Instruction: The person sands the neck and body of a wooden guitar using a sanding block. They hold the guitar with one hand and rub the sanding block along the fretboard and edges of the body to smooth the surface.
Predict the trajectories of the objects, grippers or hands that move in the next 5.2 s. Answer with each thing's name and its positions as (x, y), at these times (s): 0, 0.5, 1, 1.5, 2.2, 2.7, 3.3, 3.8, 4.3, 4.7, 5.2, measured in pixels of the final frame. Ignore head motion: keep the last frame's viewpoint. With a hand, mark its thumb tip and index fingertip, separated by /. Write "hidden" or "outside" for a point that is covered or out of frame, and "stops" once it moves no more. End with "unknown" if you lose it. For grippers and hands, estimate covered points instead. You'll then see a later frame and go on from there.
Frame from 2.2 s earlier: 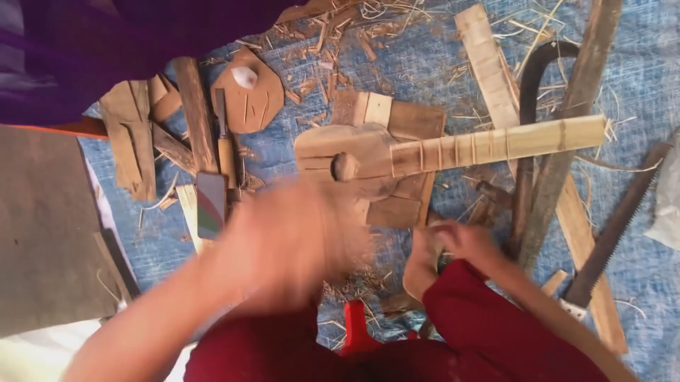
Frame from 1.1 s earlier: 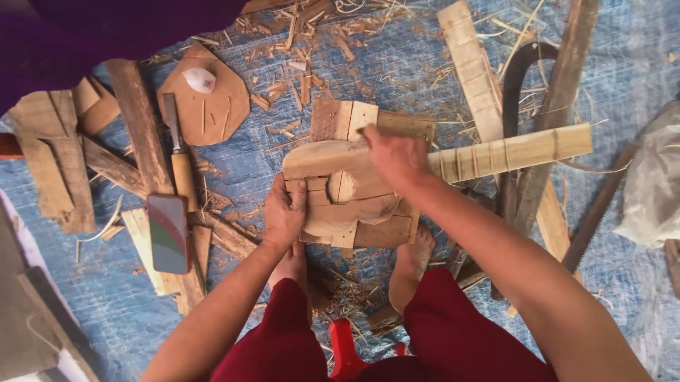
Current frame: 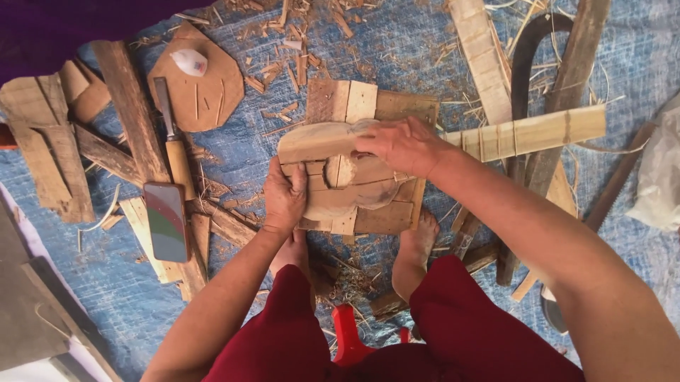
small wooden guitar: (382, 174) (404, 159) (403, 157) (403, 156) (407, 158) (405, 158) (405, 161) (387, 172) (380, 167) (390, 163) (405, 161)
reddish-brown sanding block: (359, 150) (402, 128) (372, 199) (363, 195) hidden hidden (384, 99) (354, 108) (383, 128) (407, 149) (423, 125)
left hand: (303, 161)/(295, 161) (298, 162)/(292, 161) (297, 161)/(292, 161) (296, 161)/(291, 160) (295, 158)/(304, 169) (304, 194)/(301, 175) (312, 173)/(310, 173) (314, 155)/(310, 148) (312, 145)/(305, 148) (311, 149)/(306, 153) (307, 162)/(299, 159)
right hand: (372, 148)/(360, 149) (422, 123)/(395, 125) (376, 199)/(383, 198) (366, 197)/(370, 203) (325, 212)/(325, 215) (288, 175)/(300, 176) (376, 107)/(382, 103) (345, 125)/(349, 116) (383, 130)/(384, 135) (406, 159)/(401, 141) (419, 133)/(422, 139)

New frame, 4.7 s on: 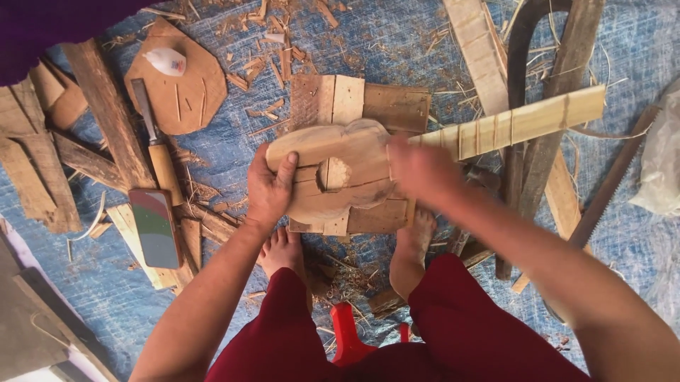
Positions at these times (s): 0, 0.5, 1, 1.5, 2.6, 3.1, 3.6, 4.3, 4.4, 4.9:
small wooden guitar: (380, 161) (398, 159) (397, 162) (399, 161) (389, 151) (376, 151) (382, 152) (379, 146) (380, 145) (378, 137)
reddish-brown sanding block: (397, 146) (414, 121) (504, 102) (452, 164) (540, 162) (555, 95) (509, 110) (517, 98) (504, 92) (503, 109)
left hand: (296, 152)/(292, 155) (292, 164)/(285, 162) (291, 163)/(286, 162) (290, 161)/(283, 164) (271, 143)/(267, 143) (287, 183)/(277, 173) (295, 183)/(281, 168) (295, 181)/(286, 167) (297, 180)/(288, 175) (295, 179)/(287, 168)
right hand: (397, 157)/(392, 138) (409, 129)/(413, 135) (490, 103)/(493, 106) (433, 164)/(439, 160) (544, 153)/(535, 158) (556, 92)/(544, 99) (510, 111)/(509, 111) (514, 96)/(507, 103) (502, 93)/(508, 83) (497, 113)/(490, 122)

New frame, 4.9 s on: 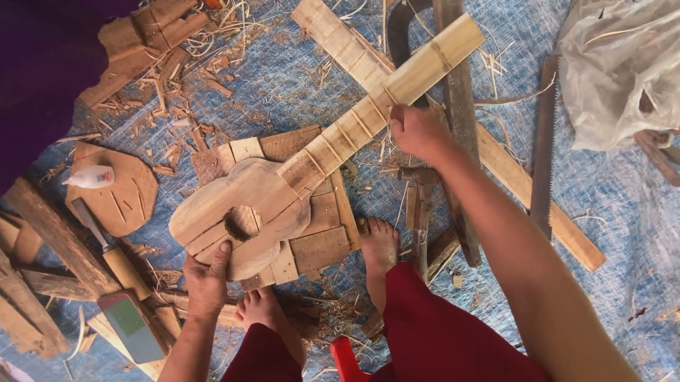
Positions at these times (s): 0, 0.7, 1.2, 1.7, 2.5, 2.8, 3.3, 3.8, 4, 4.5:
small wooden guitar: (297, 176) (302, 181) (300, 183) (303, 180) (326, 197) (326, 195) (326, 199) (324, 198) (305, 201) (276, 217)
reddish-brown sanding block: (397, 114) (385, 101) (447, 109) (444, 104) (420, 152) (416, 204) (446, 149) (465, 140) (532, 125) (489, 130)
left hand: (227, 243)/(222, 234) (232, 237)/(221, 237) (223, 252)/(224, 242) (225, 249)/(211, 277) (239, 239)/(230, 231) (235, 240)/(232, 236) (223, 249)/(213, 225) (225, 246)/(226, 233) (199, 250)/(202, 232) (177, 257)/(168, 240)
right hand: (392, 119)/(394, 127) (374, 109)/(380, 105) (441, 106)/(443, 126) (440, 102)/(445, 98) (417, 151)/(411, 157) (414, 209)/(409, 201) (451, 149)/(437, 139) (464, 135)/(455, 147) (527, 122)/(531, 113) (488, 123)/(489, 128)

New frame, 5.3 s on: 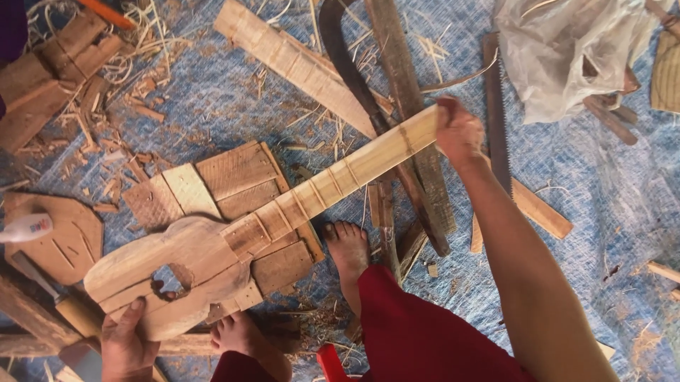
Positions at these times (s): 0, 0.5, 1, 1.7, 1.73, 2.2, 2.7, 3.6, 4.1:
small wooden guitar: (242, 238) (239, 240) (244, 234) (248, 229) (249, 229) (258, 215) (263, 218) (270, 215) (273, 216)
reddish-brown sanding block: (446, 109) (424, 143) (447, 131) (413, 136) (413, 145) (410, 150) (432, 128) (305, 186) (307, 200)
left hand: (138, 302)/(129, 281) (131, 301)/(125, 282) (141, 298)/(132, 283) (144, 297)/(142, 288) (144, 297)/(142, 285) (150, 302)/(152, 279) (156, 303)/(159, 276) (186, 276)/(173, 266) (189, 275)/(176, 267)
right hand: (441, 109)/(435, 108) (427, 145)/(434, 134) (438, 139)/(450, 134) (399, 143)/(403, 130) (397, 149)/(404, 131) (418, 145)/(410, 141) (422, 123)/(418, 114) (295, 198)/(302, 190) (295, 210)/(297, 200)

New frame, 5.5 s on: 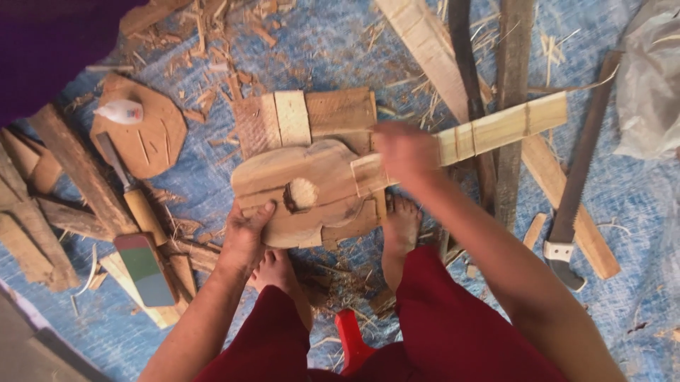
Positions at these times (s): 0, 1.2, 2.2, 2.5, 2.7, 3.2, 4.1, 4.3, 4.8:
reddish-brown sanding block: (382, 134) (416, 164) (460, 156) (430, 151) (434, 153) (474, 152) (449, 146) (449, 143) (453, 151)
right hand: (376, 141)/(375, 137) (402, 175)/(403, 172) (454, 156)/(451, 160) (418, 156)/(419, 149) (421, 158)/(424, 156) (457, 166)/(466, 170) (451, 145)/(446, 143) (448, 135)/(443, 137) (451, 145)/(449, 146)

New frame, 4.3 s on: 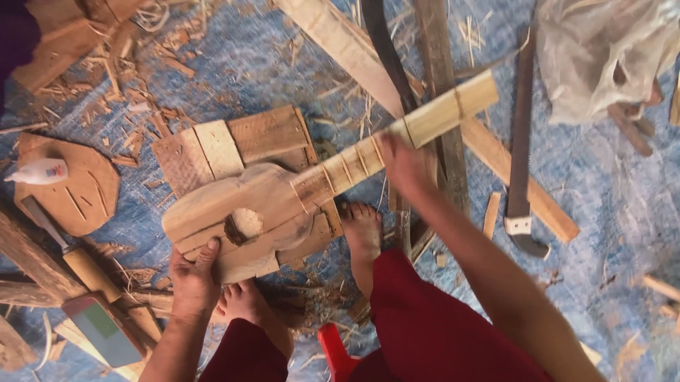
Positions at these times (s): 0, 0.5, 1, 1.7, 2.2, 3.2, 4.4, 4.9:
reddish-brown sanding block: (390, 142) (396, 149) (403, 156) (384, 130) (408, 116) (408, 120) (426, 144) (429, 108)
right hand: (386, 135)/(385, 137) (392, 144)/(392, 144) (394, 152)/(396, 147) (380, 138)/(384, 128) (407, 123)/(405, 120) (403, 123)/(407, 127) (421, 135)/(417, 134) (420, 110)/(420, 108)

